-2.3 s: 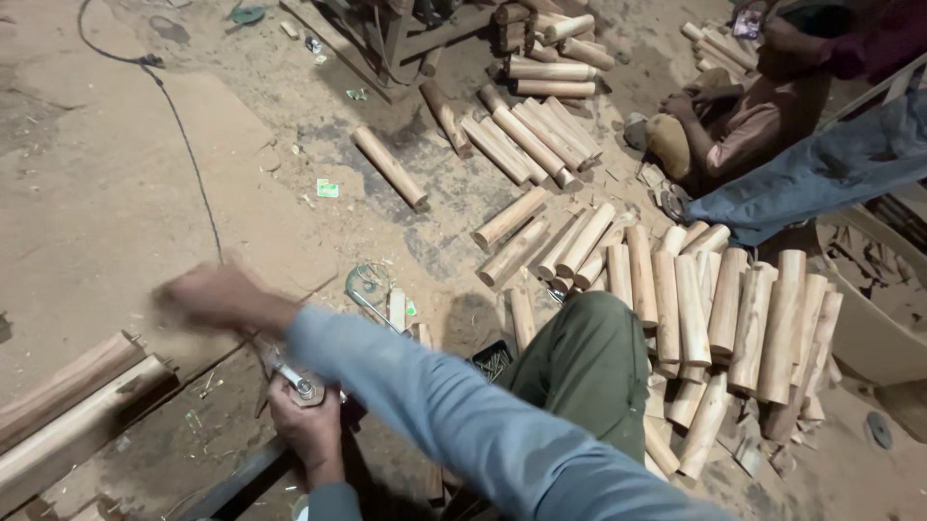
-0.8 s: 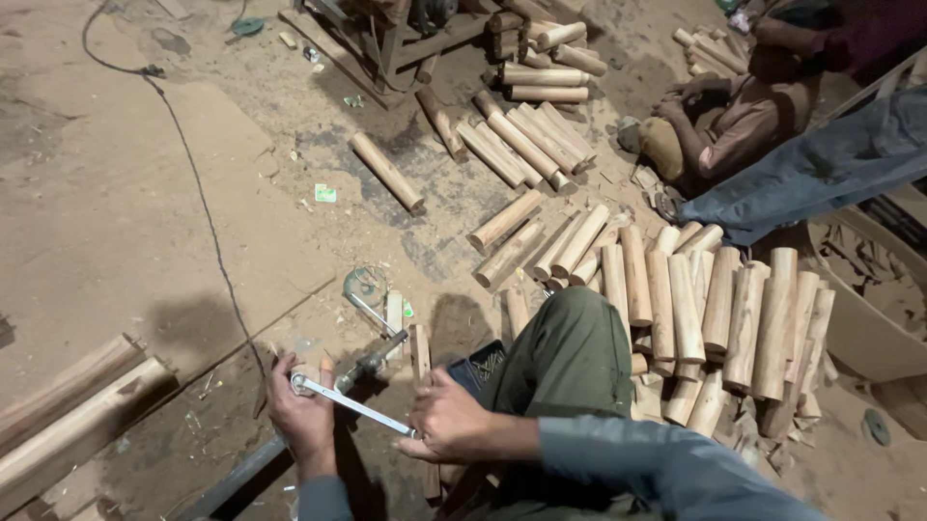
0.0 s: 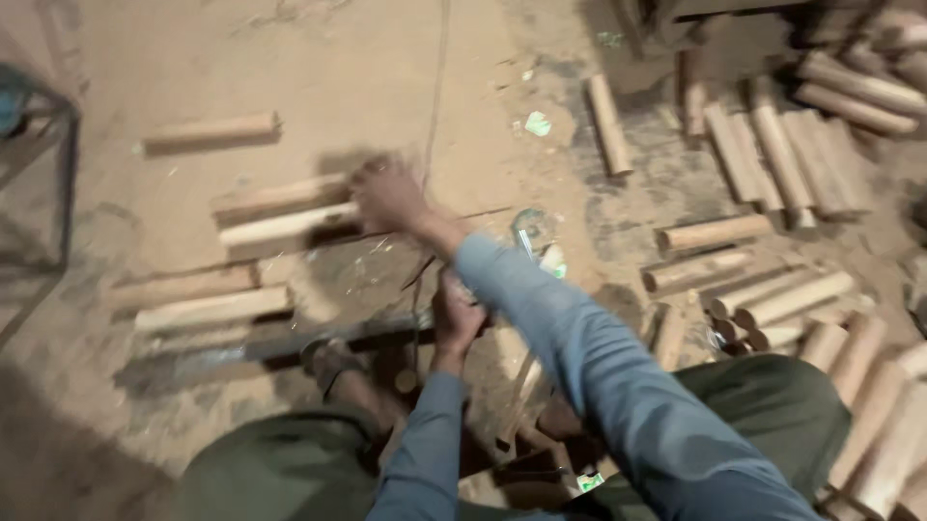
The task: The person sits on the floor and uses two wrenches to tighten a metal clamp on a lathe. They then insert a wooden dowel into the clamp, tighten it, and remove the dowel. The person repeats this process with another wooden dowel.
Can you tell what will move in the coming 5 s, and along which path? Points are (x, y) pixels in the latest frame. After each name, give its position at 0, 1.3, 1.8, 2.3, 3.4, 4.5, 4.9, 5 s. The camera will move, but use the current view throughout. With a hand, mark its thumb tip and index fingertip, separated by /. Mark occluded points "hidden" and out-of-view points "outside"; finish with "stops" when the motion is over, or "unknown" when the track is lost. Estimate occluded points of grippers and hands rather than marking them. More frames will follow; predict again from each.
long silver ring wrench: hidden (529, 274) (419, 298) (519, 278) (503, 314) (458, 241) (496, 301) (465, 311)
left hand: (494, 292)/(455, 262) (491, 288)/(454, 258) (488, 286)/(451, 258) (486, 281)/(446, 252) (480, 274)/(440, 243) (488, 289)/(458, 268) (484, 284)/(459, 262) (481, 282)/(459, 263)
right hand: (361, 204)/(356, 189) (580, 241)/(563, 243) (335, 310)/(320, 291) (581, 267)/(564, 262) (553, 327)/(552, 327) (404, 163)/(395, 160) (527, 303)/(521, 270) (474, 362)/(463, 336)

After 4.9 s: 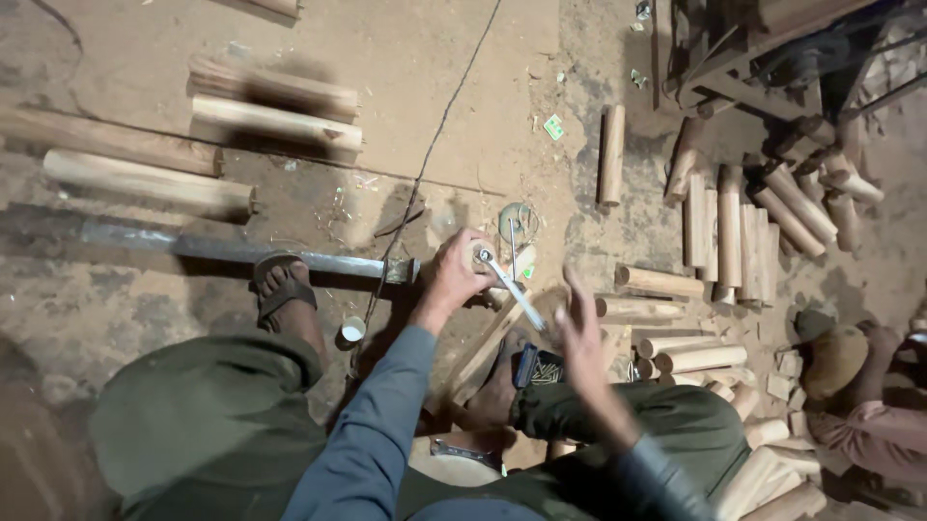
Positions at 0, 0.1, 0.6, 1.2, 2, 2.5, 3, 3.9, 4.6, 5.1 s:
long silver ring wrench: (514, 292) (488, 292) (513, 229) (511, 248) (508, 277) (510, 273) (511, 282) (541, 261) (573, 258) (562, 262)
short open-ended wrench: (466, 454) (466, 454) (466, 454) (466, 454) (466, 454) (466, 454) (463, 447) (495, 397) (459, 310) (463, 314)
left hand: (497, 270)/(481, 240) (495, 266)/(480, 240) (497, 275)/(475, 245) (500, 273)/(475, 245) (494, 281)/(469, 245) (459, 437)/(446, 397) (441, 444)/(429, 422) (478, 401)/(473, 400) (441, 308)/(445, 319) (447, 311)/(446, 326)
right hand: (547, 304)/(548, 270) (481, 346)/(478, 317) (529, 168)/(513, 157) (333, 204)/(303, 189) (535, 298)/(537, 312) (530, 314)/(543, 291) (532, 322)/(544, 295) (560, 293)/(563, 289) (579, 293)/(568, 299) (566, 302)/(560, 308)

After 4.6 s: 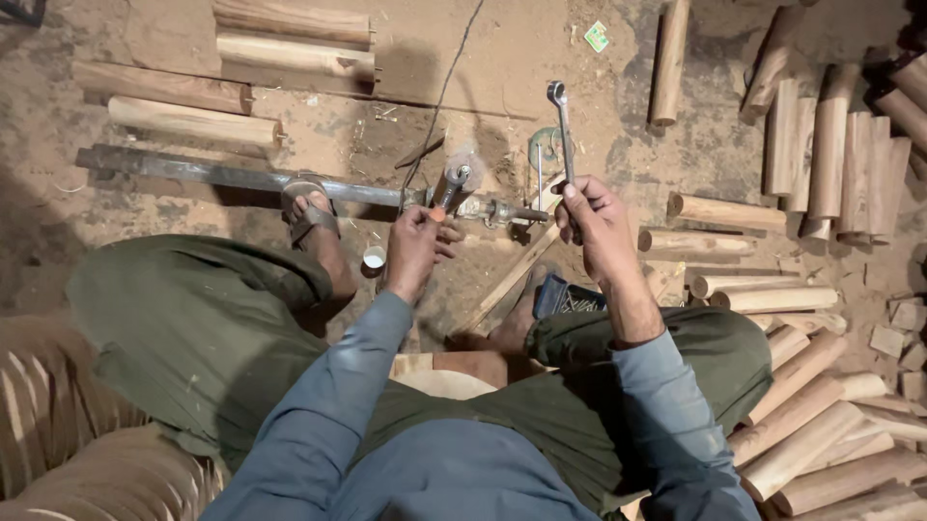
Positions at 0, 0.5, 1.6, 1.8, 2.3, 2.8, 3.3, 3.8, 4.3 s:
long silver ring wrench: (565, 149) (553, 155) (478, 234) (452, 234) (422, 220) (407, 213) (403, 230) (427, 238) (514, 151)
short open-ended wrench: (443, 205) (448, 209) (453, 204) (442, 210) (443, 205) (445, 213) (459, 218) (459, 213) (456, 191)
left hand: (438, 211)/(444, 224) (444, 214)/(445, 230) (454, 200)/(463, 211) (436, 198)/(452, 215) (421, 188)/(454, 206) (402, 205)/(371, 226) (459, 195)/(457, 230) (467, 196)/(448, 228) (459, 174)/(439, 216)
right hand: (570, 187)/(560, 196) (556, 198)/(551, 205) (473, 253)/(462, 252) (445, 251)/(436, 248) (412, 228)/(398, 231) (397, 215)/(369, 218) (399, 228)/(371, 237) (423, 246)/(401, 263) (566, 155)/(565, 161)

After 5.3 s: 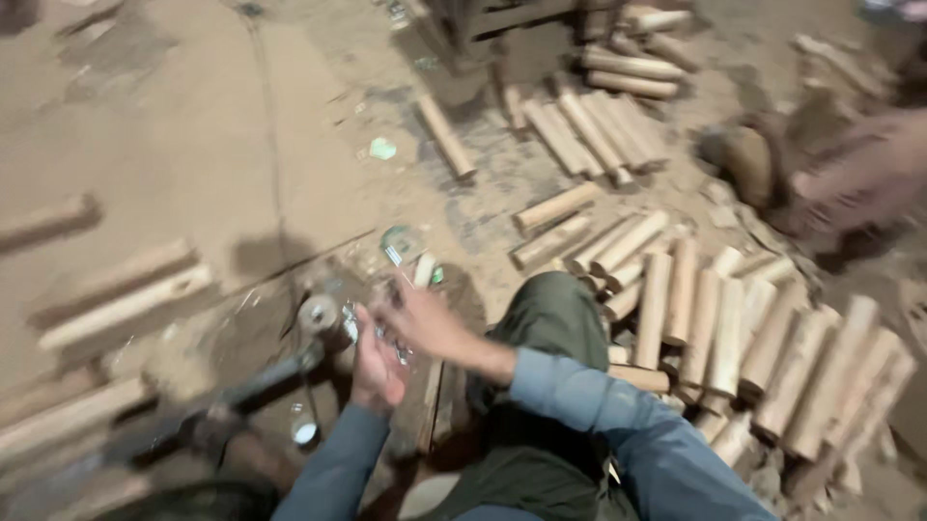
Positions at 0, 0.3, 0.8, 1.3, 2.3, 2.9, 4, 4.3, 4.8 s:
long silver ring wrench: (388, 336) (324, 356) (313, 366) (303, 374) (300, 377) stops
left hand: (361, 313)/(390, 312) (294, 320)/(321, 330) (282, 332)/(294, 342) (274, 327)/(291, 339) (268, 329)/(286, 340) (265, 327)/(288, 344) (265, 331)/(281, 340) (272, 333)/(285, 338) (252, 327)/(281, 335)
right hand: (383, 310)/(384, 283) (336, 371)/(331, 352) (306, 328)/(294, 314) (299, 339)/(292, 329) (298, 340)/(285, 325) (296, 337)/(285, 319) (289, 337)/(284, 321) (296, 332)/(292, 315) (276, 343)/(279, 326)

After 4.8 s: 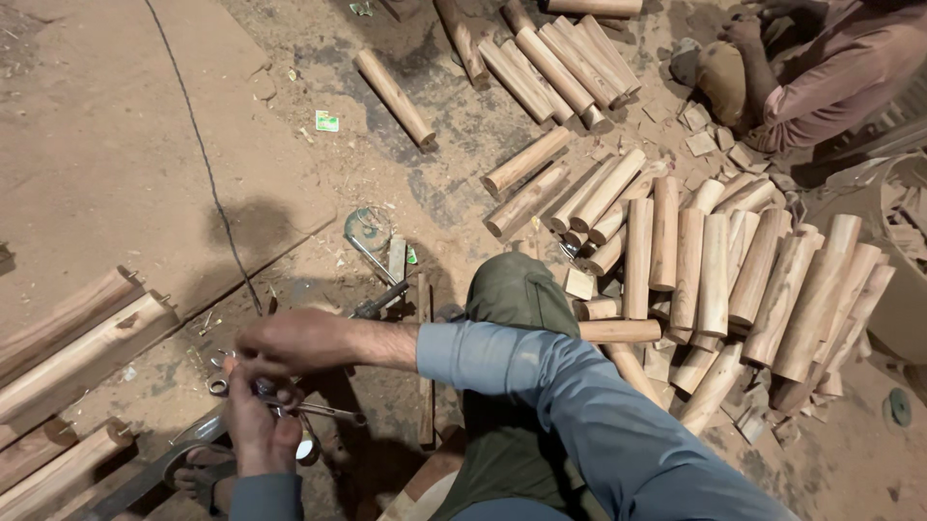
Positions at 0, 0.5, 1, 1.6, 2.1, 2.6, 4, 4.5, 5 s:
long silver ring wrench: (290, 404) (291, 405) (247, 403) (299, 395) (313, 411) (268, 418) (351, 372) (296, 422) (342, 388)
short open-ended wrench: (249, 379) (251, 376) (200, 389) (185, 386) (199, 373) (173, 381) (13, 454) outside outside
left hand: (226, 361)/(262, 362) (229, 361)/(260, 373) (205, 374)/(230, 380) (203, 361)/(211, 369) (218, 351)/(225, 363) (196, 358)/(203, 364) (34, 424)/(59, 414) (5, 444)/(35, 433) (6, 445)/(50, 435)
right hand: (259, 374)/(257, 353) (277, 357)/(273, 342) (273, 392)/(274, 377) (304, 395)/(296, 401) (304, 398)/(301, 408) (263, 416)/(251, 424) (312, 374)/(307, 374) (299, 433)/(269, 425) (329, 404)/(333, 394)

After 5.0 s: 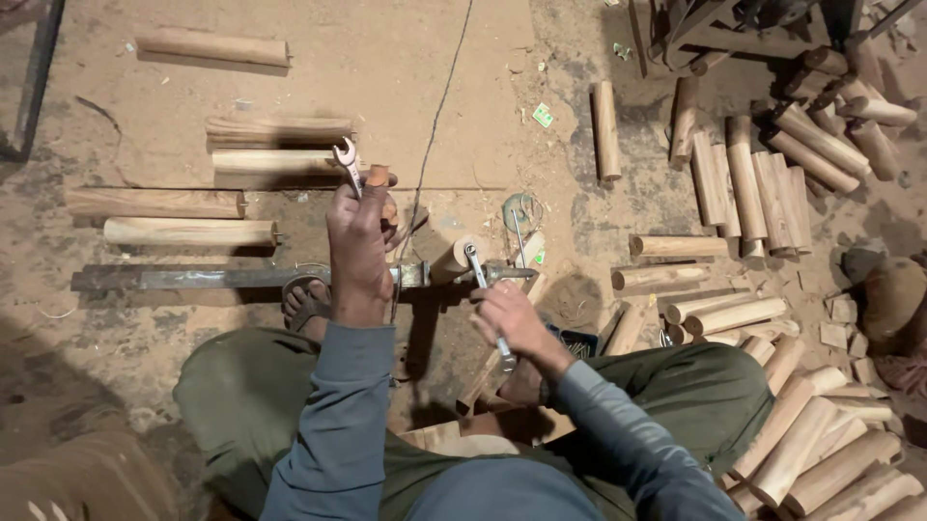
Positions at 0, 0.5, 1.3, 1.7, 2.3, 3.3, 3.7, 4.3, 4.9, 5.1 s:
long silver ring wrench: (488, 304) (505, 282) (498, 224) (427, 277) (507, 286) (440, 310) (463, 305) stops
short open-ended wrench: (356, 184) (370, 187) (377, 194) (331, 186) (411, 216) (415, 267) (439, 262) (436, 270) stops
left hand: (378, 171)/(385, 185) (388, 175)/(396, 188) (394, 183)/(403, 195) (348, 167)/(362, 178) (431, 206)/(429, 215) (419, 252)/(428, 270) (442, 250)/(453, 269) (440, 258)/(453, 274) stops
right hand: (471, 309)/(479, 304) (508, 280)/(503, 273) (505, 191)/(500, 210) (379, 279)/(379, 276) (542, 317)/(516, 308) (458, 253)/(469, 244) (471, 252)/(469, 240) (467, 247)/(468, 239) (466, 255)/(463, 242) (464, 254)/(461, 246)

